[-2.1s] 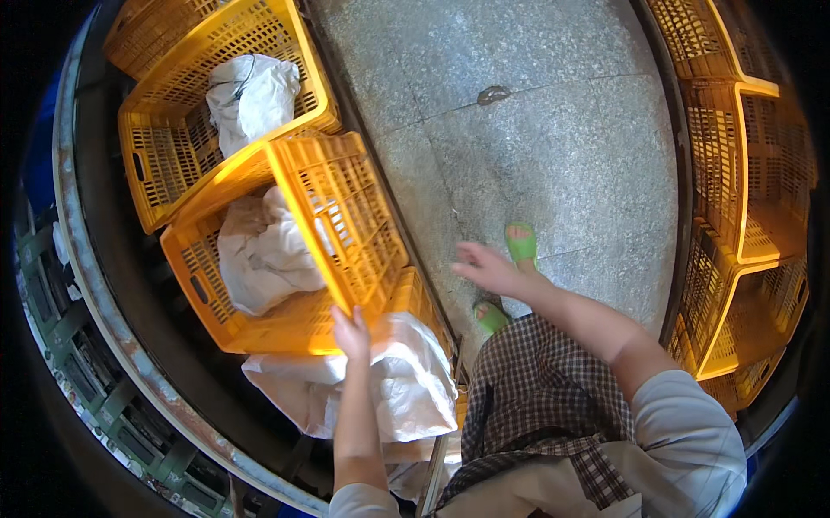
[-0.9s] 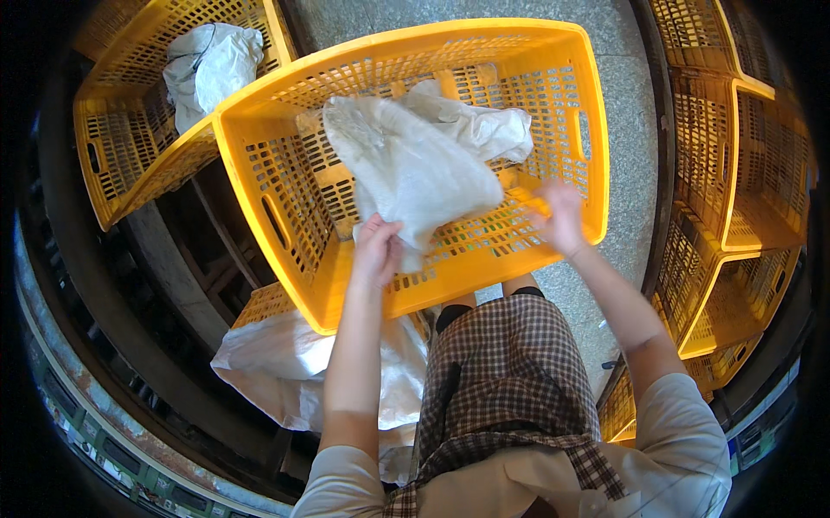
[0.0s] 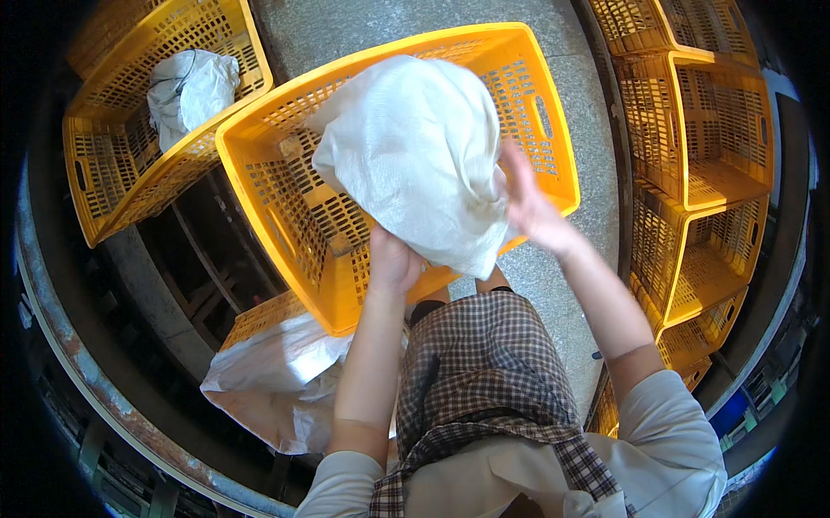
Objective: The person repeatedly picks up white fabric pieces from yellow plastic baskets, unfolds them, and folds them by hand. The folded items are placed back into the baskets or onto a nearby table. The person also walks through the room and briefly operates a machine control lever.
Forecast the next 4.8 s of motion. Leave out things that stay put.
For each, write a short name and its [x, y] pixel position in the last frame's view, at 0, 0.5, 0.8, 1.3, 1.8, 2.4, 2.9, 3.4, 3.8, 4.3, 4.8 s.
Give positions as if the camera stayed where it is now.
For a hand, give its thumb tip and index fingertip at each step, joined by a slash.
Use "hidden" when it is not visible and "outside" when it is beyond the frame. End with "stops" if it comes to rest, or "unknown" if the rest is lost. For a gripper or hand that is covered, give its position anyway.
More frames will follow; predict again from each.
yellow plastic basket: [389, 175] [389, 175] [389, 175] [389, 175] [389, 175] [389, 175] [389, 175] [389, 175] [389, 175] [389, 175] [412, 184]
white woven sack: [415, 162] [496, 176] [503, 190] [412, 163] [363, 96] [401, 107] [403, 134] [399, 177] [417, 172] [405, 195] [410, 188]
left hand: [407, 210]/[413, 191] [422, 253]/[389, 224] [445, 192]/[459, 188] [210, 284]/[200, 278] [187, 126]/[157, 132] [195, 233]/[190, 236] [297, 293]/[280, 275] [316, 343]/[318, 341] [333, 298]/[299, 276] [322, 353]/[322, 340] [294, 290]/[288, 279]
right hand: [487, 202]/[511, 137] [558, 145]/[524, 127] [612, 136]/[591, 122] [624, 103]/[623, 96] outside [584, 61]/[587, 63] [529, 147]/[523, 131] [515, 211]/[511, 195] [577, 218]/[580, 197] [562, 210]/[558, 205] [573, 198]/[567, 197]

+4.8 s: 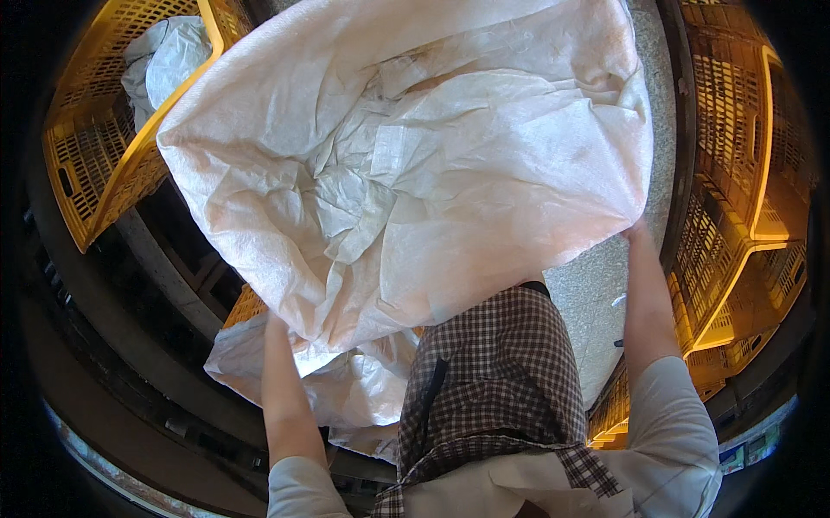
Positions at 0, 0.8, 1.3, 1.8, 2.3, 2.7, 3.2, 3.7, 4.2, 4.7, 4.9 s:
yellow plastic basket: [415, 168] [238, 242] [212, 238] [208, 245] [169, 239] stops
white woven sack: [415, 168] [247, 235] [203, 252] [211, 258] [171, 257] [101, 176] stops
yellow plastic basket: [136, 117] [136, 117] [136, 117] [136, 117] [136, 117] [129, 83] [151, 51] outside outside outside outside
white woven sack with black string: [166, 65] [166, 65] [166, 65] [166, 65] [166, 65] [166, 65] [166, 65] [166, 65] outside outside outside
left hand: [287, 276]/[281, 263] [156, 330]/[147, 345] [270, 271]/[257, 258] [259, 170]/[230, 157] [292, 127]/[287, 125] [259, 22]/[216, 27] [156, 68]/[147, 65] outside outside outside outside
right hand: [626, 185]/[618, 181] [404, 240]/[402, 223] [297, 278]/[304, 258] [317, 270]/[324, 243] [369, 220]/[373, 210] [466, 38]/[467, 42] outside outside outside outside outside

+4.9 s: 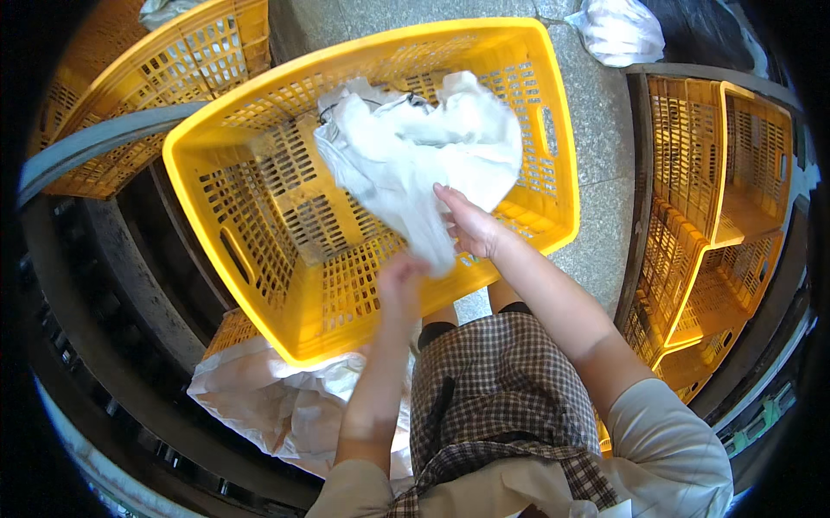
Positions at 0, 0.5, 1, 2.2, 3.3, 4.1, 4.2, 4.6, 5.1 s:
white woven sack with black string: [418, 162] [448, 248] [441, 188] [433, 223] [452, 270] [403, 187] [403, 182] [382, 163] [365, 155]
left hand: [419, 273]/[426, 268] [295, 232]/[270, 227] [209, 278]/[212, 269] [343, 282]/[339, 276] [309, 195]/[316, 186] [170, 316]/[163, 308] [205, 292]/[193, 283] [152, 238]/[161, 227] [154, 159]/[177, 162]
right hand: [437, 193]/[436, 200] [507, 316]/[490, 297] [644, 165]/[639, 158] [502, 199]/[489, 187] [515, 461]/[472, 482] [645, 196]/[629, 185] [632, 170]/[622, 158] [600, 51]/[586, 54] [537, 16]/[519, 36]

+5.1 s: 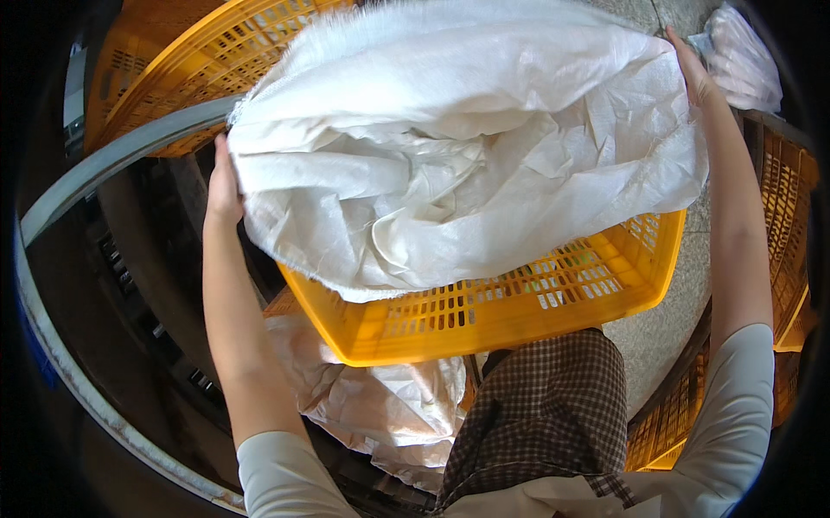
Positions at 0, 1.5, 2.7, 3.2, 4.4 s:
yellow plastic basket: [473, 227] [473, 227] [473, 227] [386, 222] [252, 236]
white woven sack with black string: [460, 155] [480, 211] [473, 198] [398, 209] [250, 249]
left hand: [221, 139]/[249, 139] [358, 359]/[351, 343] [396, 264]/[389, 236] [234, 263]/[224, 262] [361, 167]/[335, 152]
right hand: [661, 30]/[640, 48] [650, 274]/[645, 278] [638, 210]/[649, 180] [577, 263]/[575, 234] [479, 159]/[484, 161]

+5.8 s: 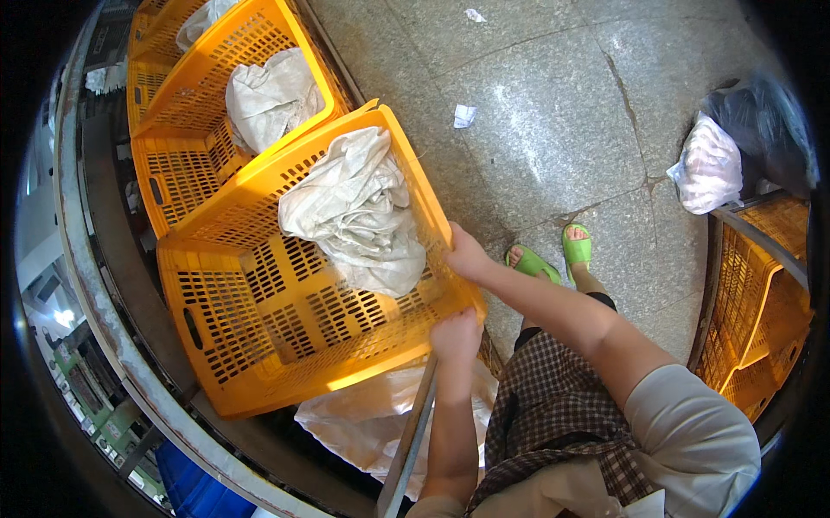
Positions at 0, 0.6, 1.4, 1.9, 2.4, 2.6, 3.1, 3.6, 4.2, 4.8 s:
yellow plastic basket: [318, 272] [317, 269] [317, 239] [317, 239] [317, 239] [317, 239] [317, 239] [317, 239] hidden hidden
left hand: [477, 322]/[468, 320] [489, 312]/[473, 290] [431, 166]/[432, 178] outside unknown
right hand: [443, 250]/[441, 226] [517, 233]/[522, 221] [679, 11]/[681, 17] outside unknown

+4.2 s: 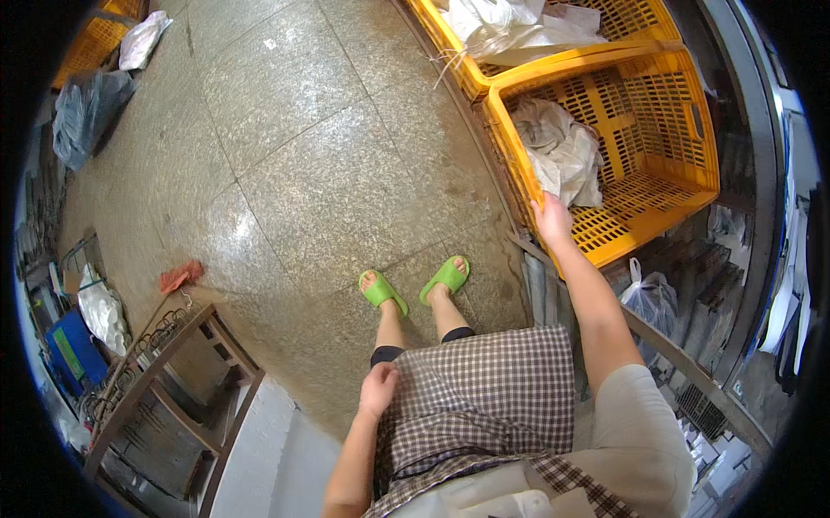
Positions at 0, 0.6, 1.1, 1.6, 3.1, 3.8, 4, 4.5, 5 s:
yellow plastic basket: [599, 155] [565, 172] [466, 210] [454, 215] [423, 222] stops
off-white frayed woven sack: [558, 153] [558, 153] [426, 207] [421, 213] [441, 227] [473, 228] [422, 241] [412, 195] [431, 195]
left hand: [393, 371]/[392, 368] [418, 323]/[413, 311] [355, 249]/[361, 250] [335, 248]/[336, 246] [414, 293]/[403, 270] [323, 303]/[322, 292] [243, 292]/[242, 280] [215, 203]/[216, 197] [257, 236]/[264, 237]
right hand: [536, 202]/[543, 194] [504, 242]/[509, 220] [411, 263]/[420, 257] [428, 228]/[425, 229] [466, 302]/[461, 280] [641, 216]/[638, 214] [621, 201]/[632, 194] [585, 76]/[594, 79] [581, 118]/[579, 117]

